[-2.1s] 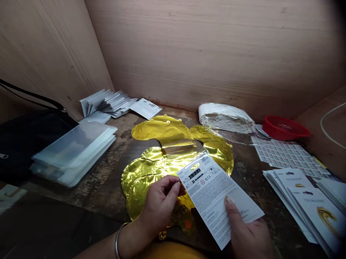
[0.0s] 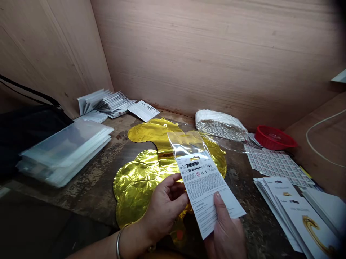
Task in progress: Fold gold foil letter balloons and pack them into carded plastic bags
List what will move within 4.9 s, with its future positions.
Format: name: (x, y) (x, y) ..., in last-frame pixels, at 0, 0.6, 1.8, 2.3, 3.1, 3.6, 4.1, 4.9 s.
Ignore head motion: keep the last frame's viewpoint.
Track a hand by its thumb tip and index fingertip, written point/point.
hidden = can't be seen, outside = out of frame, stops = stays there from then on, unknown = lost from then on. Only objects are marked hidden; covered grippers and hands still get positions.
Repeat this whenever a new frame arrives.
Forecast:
white printed card in clear plastic bag: (208, 191) (202, 191) (194, 172) (194, 171) (190, 181) (187, 177) (189, 178) hidden
thin white straw: hidden hidden hidden hidden hidden hidden (220, 129) (234, 222)
left hand: (197, 194)/(192, 178) (202, 194)/(202, 186) (203, 206)/(207, 192) (203, 201)/(205, 199) (185, 211)/(194, 189) (182, 191)/(190, 188) (186, 204)/(192, 185) unknown
right hand: (216, 190)/(212, 186) (214, 190)/(208, 185) (206, 204)/(198, 192) (200, 202)/(194, 193) (199, 201)/(196, 182) (211, 118)/(214, 117) (227, 133)/(226, 135) (261, 252)/(258, 246)

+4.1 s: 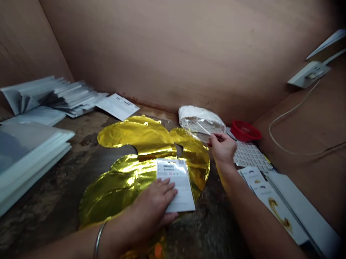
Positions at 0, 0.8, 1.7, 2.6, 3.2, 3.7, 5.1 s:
white printed card in clear plastic bag: (175, 185) hidden (183, 184) (177, 186) (174, 187) (172, 191) (184, 191)
thin white straw: (204, 129) (222, 226) (231, 236) (193, 196) (194, 208) hidden hidden
right hand: (211, 133)/(210, 134) (248, 255)/(244, 247) outside (198, 199)/(196, 205) (197, 205)/(195, 199) (194, 206)/(189, 205) (178, 232)/(169, 225)

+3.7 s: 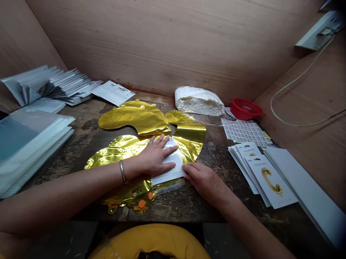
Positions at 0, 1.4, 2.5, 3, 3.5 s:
white printed card in clear plastic bag: (167, 163) (176, 160) (174, 159) (180, 164) (180, 165)
left hand: (174, 164)/(177, 147) (154, 191)/(166, 183) (164, 188)/(164, 186) (165, 187)/(169, 183) (167, 188)/(171, 188)
right hand: (186, 173)/(182, 173) (171, 191)/(161, 187) (167, 183)/(167, 188) unknown

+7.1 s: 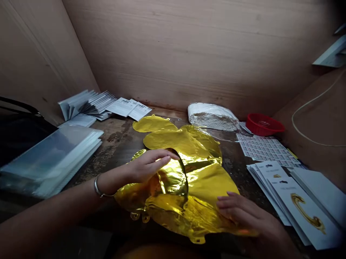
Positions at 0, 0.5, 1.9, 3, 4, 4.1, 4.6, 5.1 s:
gold foil letter balloon: (192, 183) (197, 179) (173, 171) (187, 171) (178, 172) (177, 171) (177, 171) (186, 161)
right hand: (225, 215)/(215, 214) (222, 182)/(212, 175) (184, 186)/(179, 172) (208, 212)/(209, 185) (185, 177)/(184, 164) (185, 177)/(184, 164) (185, 177)/(184, 164) (188, 181)/(178, 175)

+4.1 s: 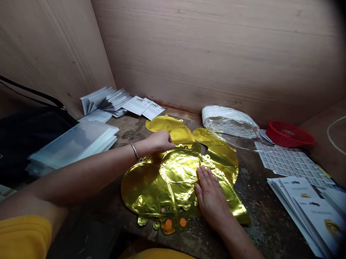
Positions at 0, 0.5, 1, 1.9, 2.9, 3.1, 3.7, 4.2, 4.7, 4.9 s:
gold foil letter balloon: (190, 176) (191, 176) (204, 168) (204, 178) (210, 177) (213, 179) (206, 179) (201, 178) stops
left hand: (175, 149)/(171, 148) (176, 156)/(174, 153) (181, 169)/(175, 173) (188, 175)/(190, 170) (205, 186)/(213, 177) (206, 187)/(212, 176) (206, 191)/(211, 174) (193, 197)/(194, 196) (193, 192)/(192, 193) (197, 209)/(196, 209)
right hand: (198, 183)/(197, 169) (198, 183)/(197, 169) (206, 190)/(195, 182) (220, 191)/(215, 194) (218, 182)/(219, 186) (225, 178)/(229, 173) (204, 189)/(209, 173) (198, 195)/(209, 176) (199, 195)/(209, 176) (207, 203)/(202, 189)

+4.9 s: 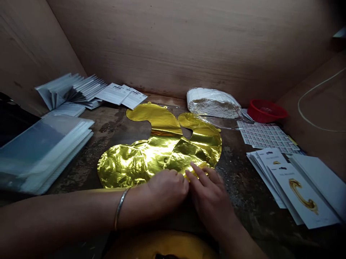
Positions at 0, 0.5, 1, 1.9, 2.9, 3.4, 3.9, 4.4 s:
gold foil letter balloon: (187, 162) (185, 170) (183, 171) (182, 170) (183, 188) (186, 187) (186, 178) (177, 175)
left hand: (182, 190)/(181, 190) (176, 193)/(178, 191) (172, 173)/(172, 172) (156, 168)/(169, 155) (173, 198)/(181, 196) (169, 189)/(171, 188) (171, 186)/(181, 175) (158, 181)/(166, 172)
right hand: (191, 183)/(186, 171) (199, 191)/(193, 191) (195, 174)/(197, 183) (188, 202)/(193, 178) (202, 200)/(192, 191) (200, 192)/(197, 195) (198, 179)/(200, 189) (196, 180)/(187, 168)

